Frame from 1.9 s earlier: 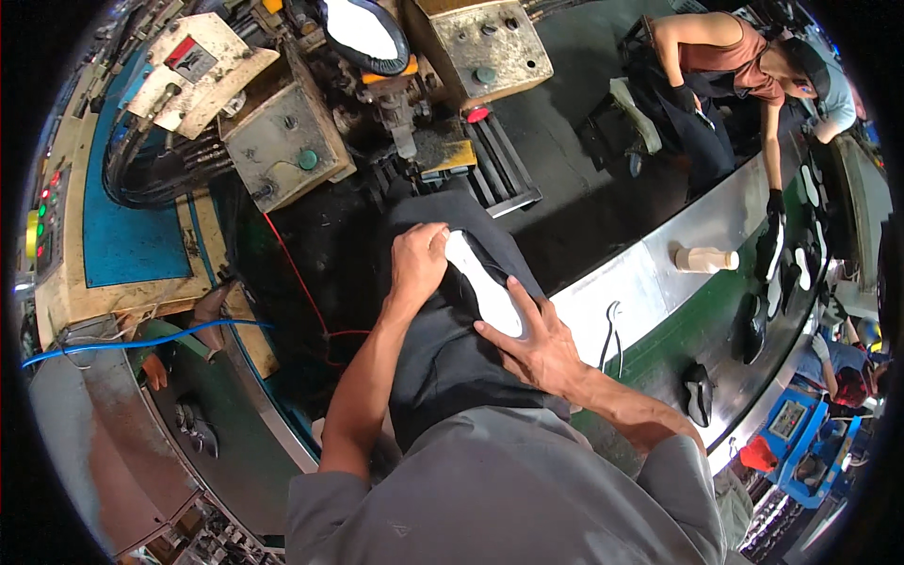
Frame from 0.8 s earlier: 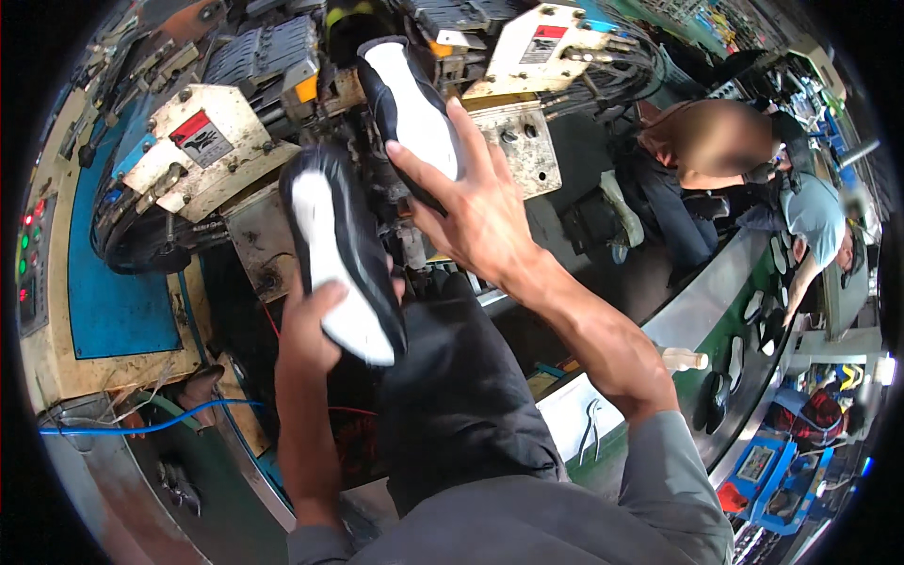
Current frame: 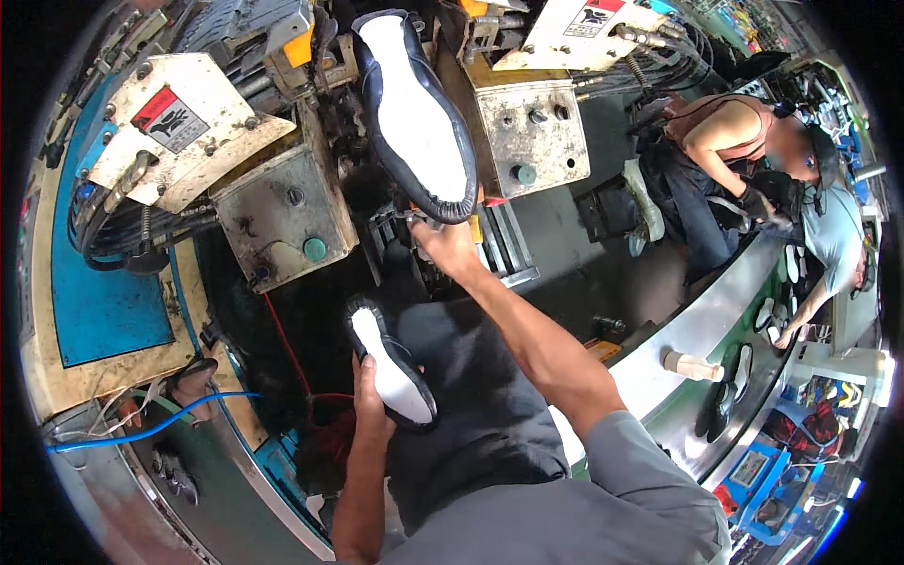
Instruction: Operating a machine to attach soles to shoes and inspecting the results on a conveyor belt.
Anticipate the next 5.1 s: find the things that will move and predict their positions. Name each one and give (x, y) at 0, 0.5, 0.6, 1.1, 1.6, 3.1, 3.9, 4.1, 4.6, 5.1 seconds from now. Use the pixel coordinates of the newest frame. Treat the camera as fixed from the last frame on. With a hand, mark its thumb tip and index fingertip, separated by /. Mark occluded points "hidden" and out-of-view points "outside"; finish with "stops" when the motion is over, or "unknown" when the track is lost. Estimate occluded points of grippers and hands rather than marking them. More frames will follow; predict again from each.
black shoe with white insole: (417, 124) (401, 91) (390, 93) hidden hidden hidden hidden hidden hidden hidden
black shoe with white insole: (391, 367) (414, 365) (427, 362) (434, 330) (425, 317) (551, 417) (557, 409) (553, 408) (561, 409) (552, 406)
metal lasting pliers: (597, 435) (597, 435) (597, 435) (597, 435) (597, 435) (588, 434) (647, 407) (606, 393) (593, 414) (636, 398)
left hand: (364, 359)/(376, 346) (392, 355)/(389, 330) (409, 361)/(408, 333) (420, 340)/(421, 304) (417, 325)/(392, 288) (572, 427)/(568, 385) (582, 415)/(579, 386) (580, 409)/(578, 382) (581, 412)/(583, 396) (573, 409)/(572, 391)
right hand: (414, 236)/(419, 209) (393, 176)/(385, 121) (389, 176)/(380, 124) (360, 38)/(360, 7) (347, 7)/outside (579, 432)/(602, 422) (647, 417)/(616, 420) (613, 408)/(592, 416) (608, 411)/(590, 419) (638, 414)/(606, 419)

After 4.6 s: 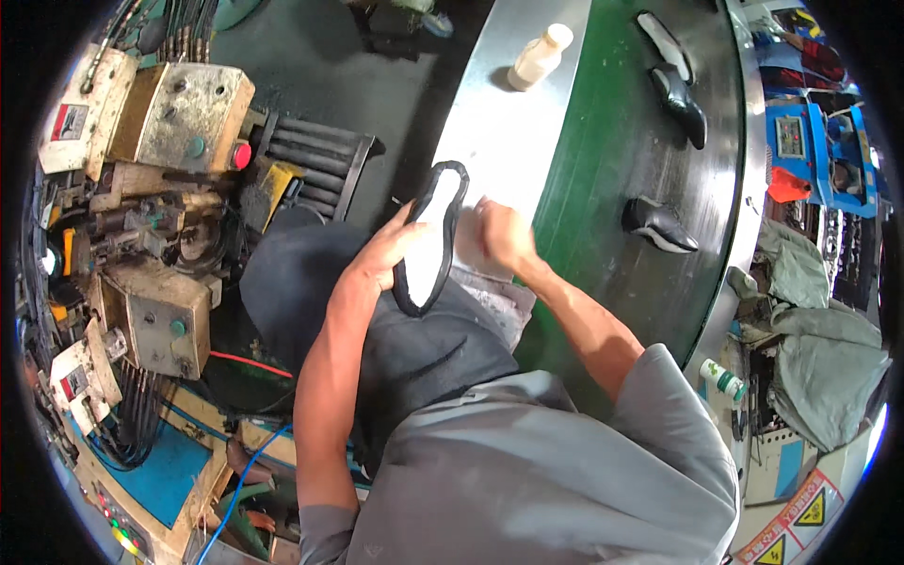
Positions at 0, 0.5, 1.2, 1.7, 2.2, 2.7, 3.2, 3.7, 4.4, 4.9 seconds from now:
black shoe with white insole: (429, 237) (424, 241) (430, 248) (387, 269) (309, 357) (315, 512) (314, 515) hidden hidden hidden
black shoe with white insole: (658, 225) (658, 225) (658, 225) (658, 225) (658, 225) (651, 232) (645, 238) (639, 244) (632, 260) (444, 254)
metal lasting pliers: (477, 209) (509, 150) (468, 185) (481, 186) (505, 199) stops
left hand: (431, 227)/(437, 205) (424, 231)/(428, 210) (429, 232)/(434, 211) (355, 281)/(411, 256) (283, 383)/(305, 332) (341, 498)/(319, 512) (340, 513)/(316, 514) (327, 454)/(312, 451) (263, 346)/(257, 327) (361, 233)/(360, 185)
right hand: (472, 196)/(477, 217) (511, 168)/(479, 206) (489, 214)/(494, 199) (452, 184)/(450, 163) (258, 287)/(259, 271) (329, 197)/(332, 193) (360, 132)/(365, 126) (653, 264)/(660, 255) (622, 272)/(661, 256) (450, 285)/(465, 220)

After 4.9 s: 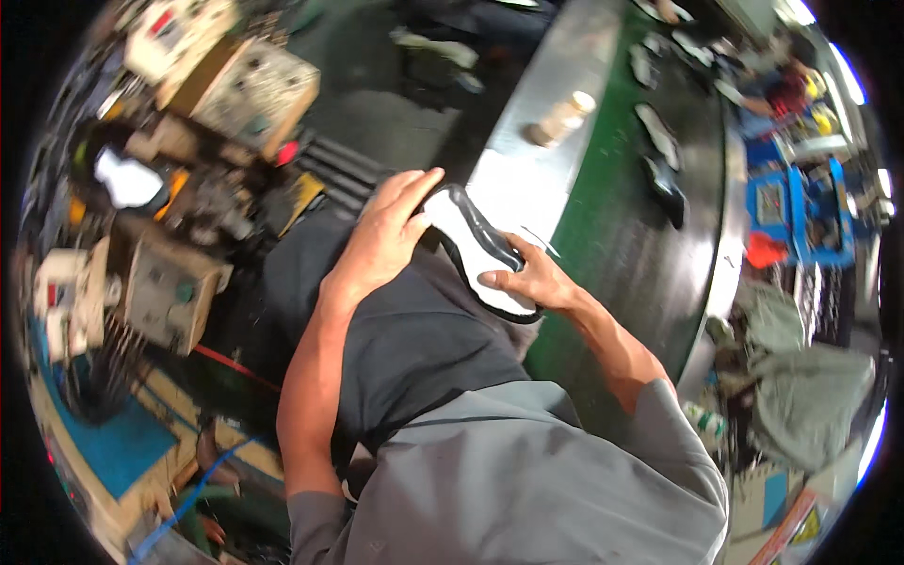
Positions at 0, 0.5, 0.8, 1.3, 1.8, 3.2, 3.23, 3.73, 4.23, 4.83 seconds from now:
black shoe with white insole: (130, 182) (130, 182) (130, 182) (130, 182) (130, 182) (130, 182) (130, 182) (122, 194) (189, 358) (214, 308)
black shoe with white insole: (480, 254) (338, 305) (327, 293) (322, 318) (323, 319) (284, 320) (284, 318) (188, 159) (128, 175) (110, 168)
left hand: (422, 218)/(432, 177) (281, 311)/(267, 291) (318, 357)/(261, 314) (344, 334)/(281, 301) (340, 336)/(287, 310) (253, 317)/(252, 299) (253, 317)/(252, 298) (115, 189)/(127, 179) (188, 378)/(203, 332) (194, 329)/(222, 293)
right hand: (482, 281)/(493, 237) (373, 328)/(355, 264) (352, 298)/(318, 230) (354, 306)/(313, 256) (355, 305)/(316, 257) (339, 341)/(297, 348) (340, 340)/(297, 346) (234, 207)/(178, 200) (159, 211)/(125, 212) (120, 195)/(99, 189)

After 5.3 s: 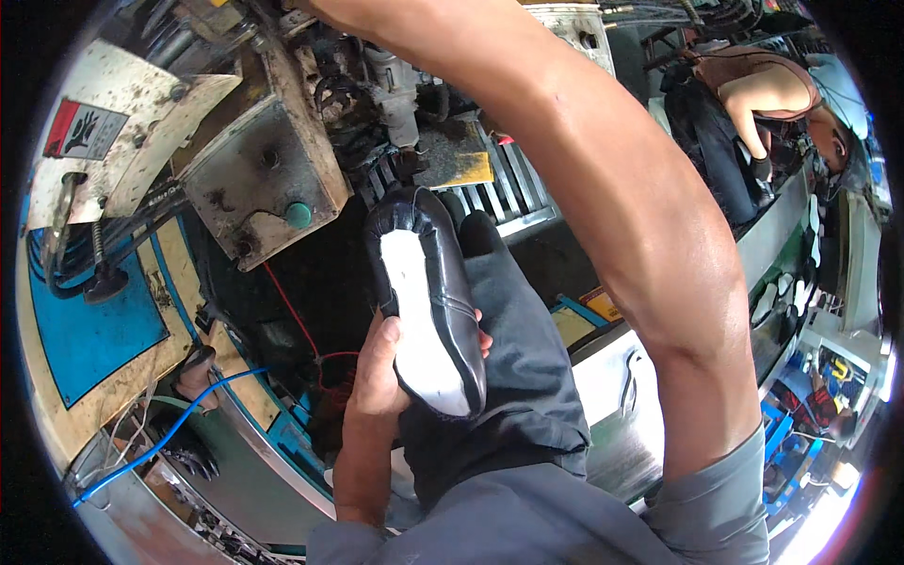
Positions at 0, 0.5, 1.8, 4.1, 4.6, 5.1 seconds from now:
black shoe with white insole: (427, 308) (426, 314) (173, 447) hidden hidden hidden
black shoe with white insole: hidden hidden hidden (686, 360) (610, 419) (514, 454)
left hand: (395, 320)/(440, 282) (414, 334)/(395, 273) (215, 452)/(192, 440) (611, 495)/(629, 473) (623, 393)/(639, 357) (469, 412)/(480, 389)
right hand: outside (359, 143)/(363, 69) (558, 262)/(551, 255) (682, 379)/(690, 382) (636, 393)/(598, 378) (501, 449)/(514, 382)

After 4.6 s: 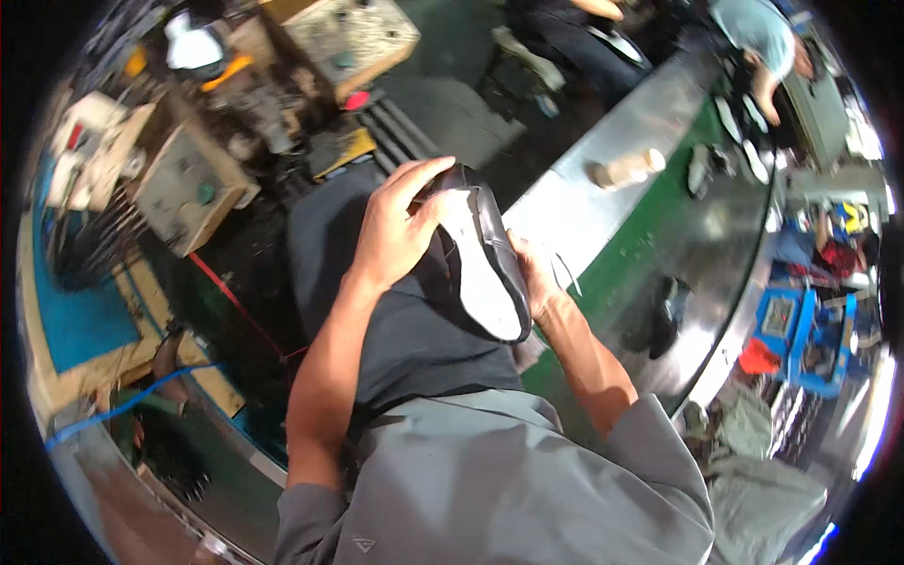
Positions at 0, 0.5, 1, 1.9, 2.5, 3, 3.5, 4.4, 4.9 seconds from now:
black shoe with white insole: (194, 47) (194, 47) (194, 47) (194, 47) (194, 47) (159, 52) (146, 215) (221, 188) (246, 407)
black shoe with white insole: (480, 257) (363, 296) (330, 299) (315, 292) (311, 268) (253, 29) (196, 46) hidden hidden
left hand: (442, 199)/(439, 158) (308, 274)/(299, 239) (333, 335)/(296, 267) (270, 276)/(272, 266) (263, 249)/(264, 230) (195, 51)/(210, 47) (152, 247)/(190, 200) (227, 206)/(221, 198) (248, 409)/(231, 419)
right hand: (512, 230)/(475, 239) (364, 320)/(375, 261) (378, 319)/(358, 238) (368, 325)/(319, 328) (371, 313)/(317, 298) (286, 92)/(237, 57) (219, 91)/(188, 67) (164, 39)/(157, 28) unknown

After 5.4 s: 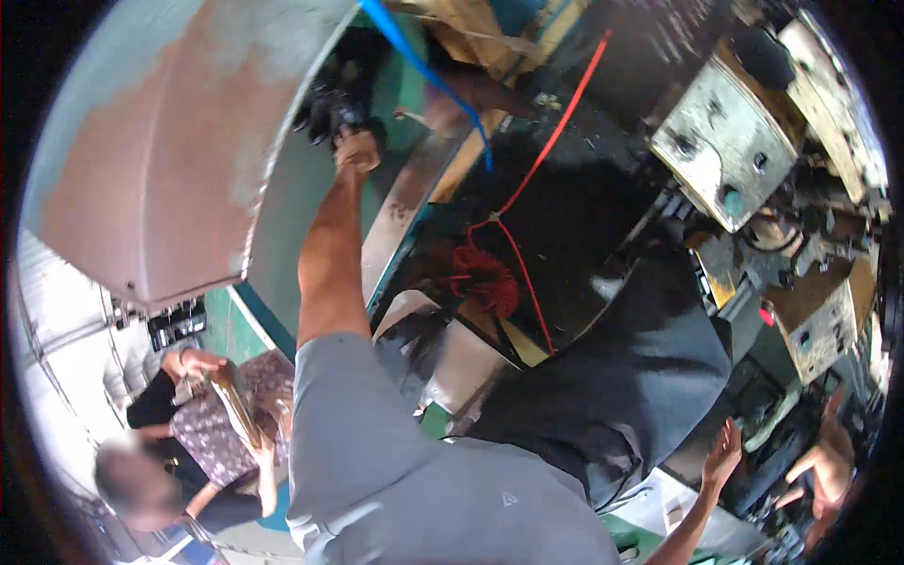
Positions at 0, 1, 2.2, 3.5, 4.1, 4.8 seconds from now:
brown shoe with white insole: (237, 407) (288, 368) (655, 505) (677, 437) (741, 490) hidden
left hand: (367, 149)/(359, 126) (305, 396)/(264, 350) (709, 444)/(729, 447) (706, 368)/(706, 363) (861, 261)/(850, 237) (742, 327)/(743, 303)
right hand: (727, 434)/(733, 419) (717, 342)/(726, 327) (623, 477)/(680, 454) (627, 477)/(653, 460) (670, 503)/(707, 495) (834, 346)/(872, 325)

